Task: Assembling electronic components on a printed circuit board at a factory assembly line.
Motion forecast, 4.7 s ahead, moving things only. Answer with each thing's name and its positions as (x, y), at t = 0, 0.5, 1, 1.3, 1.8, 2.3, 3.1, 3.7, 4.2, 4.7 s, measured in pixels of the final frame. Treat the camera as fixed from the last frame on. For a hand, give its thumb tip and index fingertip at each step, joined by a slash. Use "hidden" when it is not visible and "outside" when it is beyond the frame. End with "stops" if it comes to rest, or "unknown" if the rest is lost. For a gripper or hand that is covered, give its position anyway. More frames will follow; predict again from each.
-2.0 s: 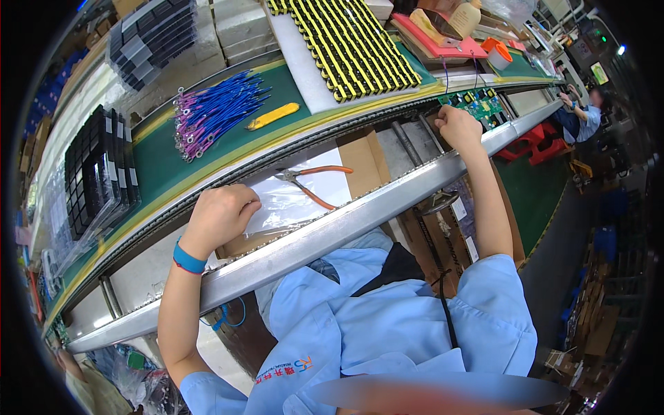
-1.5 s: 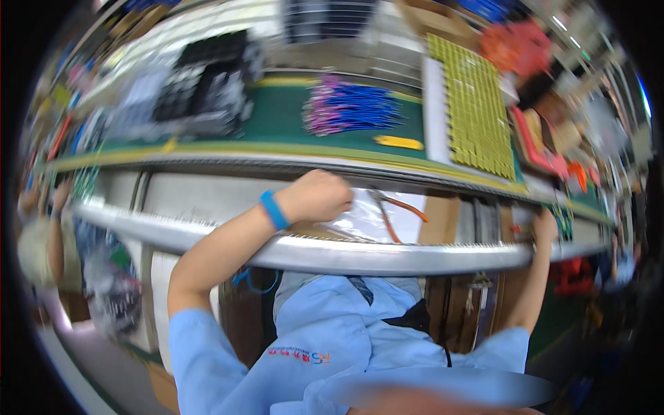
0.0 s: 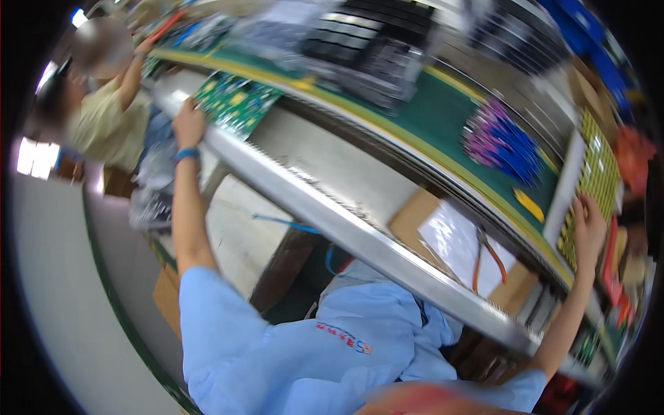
green circuit board: (237, 104) (342, 160) (457, 234) (472, 242) (473, 245) (460, 244) stops
blue wire with ring terminal: hidden hidden hidden hidden hidden hidden hidden (490, 210) (492, 223) (523, 207)
yellow and black transformer: hidden hidden hidden hidden hidden hidden hidden hidden (592, 211) (523, 257)
left hand: (199, 105)/(196, 96) (275, 148)/(278, 136) (393, 242)/(410, 226) (417, 248)/(434, 234) (428, 246)/(441, 236) (477, 112)/(481, 105) (517, 125)/(514, 121) (495, 204)/(502, 202) (492, 210)/(504, 212) (534, 219)/(549, 215)
right hand: (580, 204)/(582, 197) (565, 211)/(567, 202) (580, 221)/(585, 210) (586, 200)/(592, 188) (585, 143)/(590, 128) (584, 137)/(589, 123) unknown

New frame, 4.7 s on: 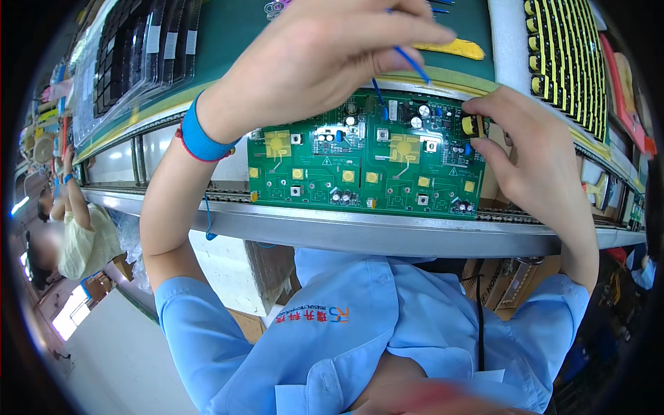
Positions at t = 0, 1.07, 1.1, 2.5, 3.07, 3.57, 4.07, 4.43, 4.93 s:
blue wire with ring terminal: (411, 62) (247, 109) (247, 110) hidden hidden hidden (219, 73) stops
black cube relay: hidden hidden hidden hidden hidden hidden hidden outside (367, 119)
left hand: (420, 69)/(452, 46) (247, 93)/(242, 94) (246, 94)/(243, 95) (249, 78)/(240, 81) (257, 95)/(249, 83) (217, 83)/(204, 62) (167, 50)/(159, 47) (134, 18)/(115, 5) (126, 25)/outside
right hand: (484, 143)/(475, 111) (487, 137)/(486, 118) (486, 137)/(485, 117) (368, 117)/(331, 87) (366, 122)/(323, 87) (333, 101)/(287, 57) outside outside (378, 163)/(358, 66)

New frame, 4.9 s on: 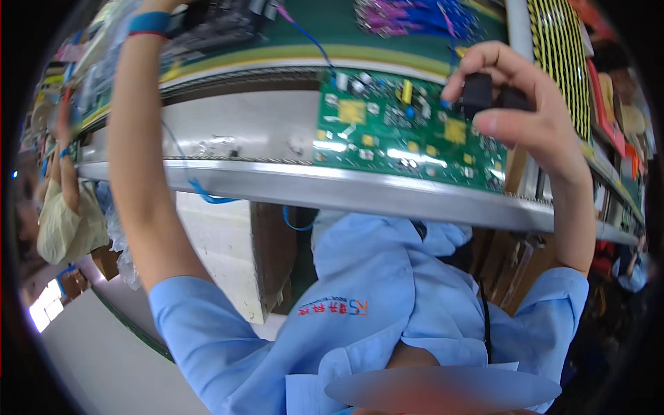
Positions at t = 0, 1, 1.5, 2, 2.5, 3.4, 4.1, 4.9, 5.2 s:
green circuit board: (413, 130) (413, 130) (413, 130) (413, 130) (413, 130) (423, 136) (540, 169) (601, 201) (612, 206)
black cube relay: (476, 93) (454, 170) (459, 172) (459, 172) (459, 172) (459, 172) (459, 172) (459, 172) hidden
black cube relay: (514, 102) (511, 164) (508, 184) (498, 192) (486, 178) (484, 177) (484, 177) (484, 177) hidden
black cube relay: hidden (389, 139) (392, 168) (394, 165) (395, 161) (395, 161) (395, 161) (395, 161) hidden
black cube relay: hidden (350, 141) (347, 135) (343, 128) (339, 121) (327, 157) hidden hidden hidden
left hand: outside (376, 163)/(401, 114) (378, 178)/(405, 150) (378, 179)/(407, 148) (357, 147)/(363, 95) (297, 131)/(291, 121) (469, 150)/(473, 146) (429, 145)/(438, 133) (415, 146)/(427, 136)
right hand: (478, 122)/(458, 65) (454, 190)/(446, 150) (488, 203)/(493, 174) (493, 206)/(493, 174) (488, 199)/(480, 150) (491, 194)/(492, 155) (477, 191)/(476, 180) (582, 209)/(583, 202) (605, 187)/(609, 182)

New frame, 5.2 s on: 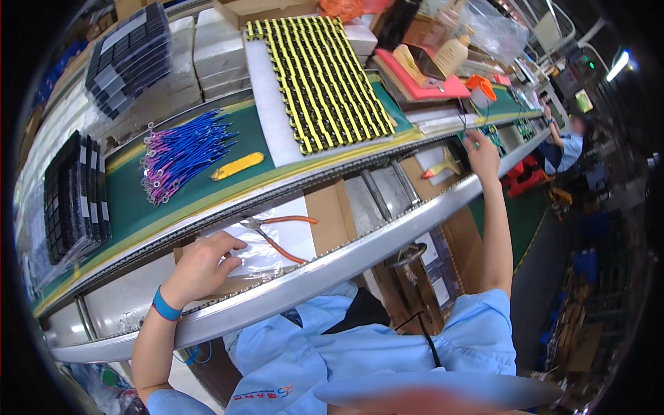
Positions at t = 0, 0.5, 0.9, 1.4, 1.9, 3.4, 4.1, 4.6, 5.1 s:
left hand: (236, 262)/(241, 249) (235, 261)/(237, 251) (234, 262)/(237, 253) (234, 264)/(238, 255) (231, 262)/(234, 252) (255, 271)/(257, 253) (231, 267)/(239, 245) (233, 272)/(238, 255) (232, 260)/(235, 249)
right hand: (465, 138)/(467, 130) (402, 17)/(431, 17) (394, 13)/(422, 13) (396, 14)/(420, 11) (406, 57)/(428, 36) (283, 233)/(257, 229) (296, 201)/(276, 185) (299, 203)/(274, 187) (404, 14)/(439, 11)

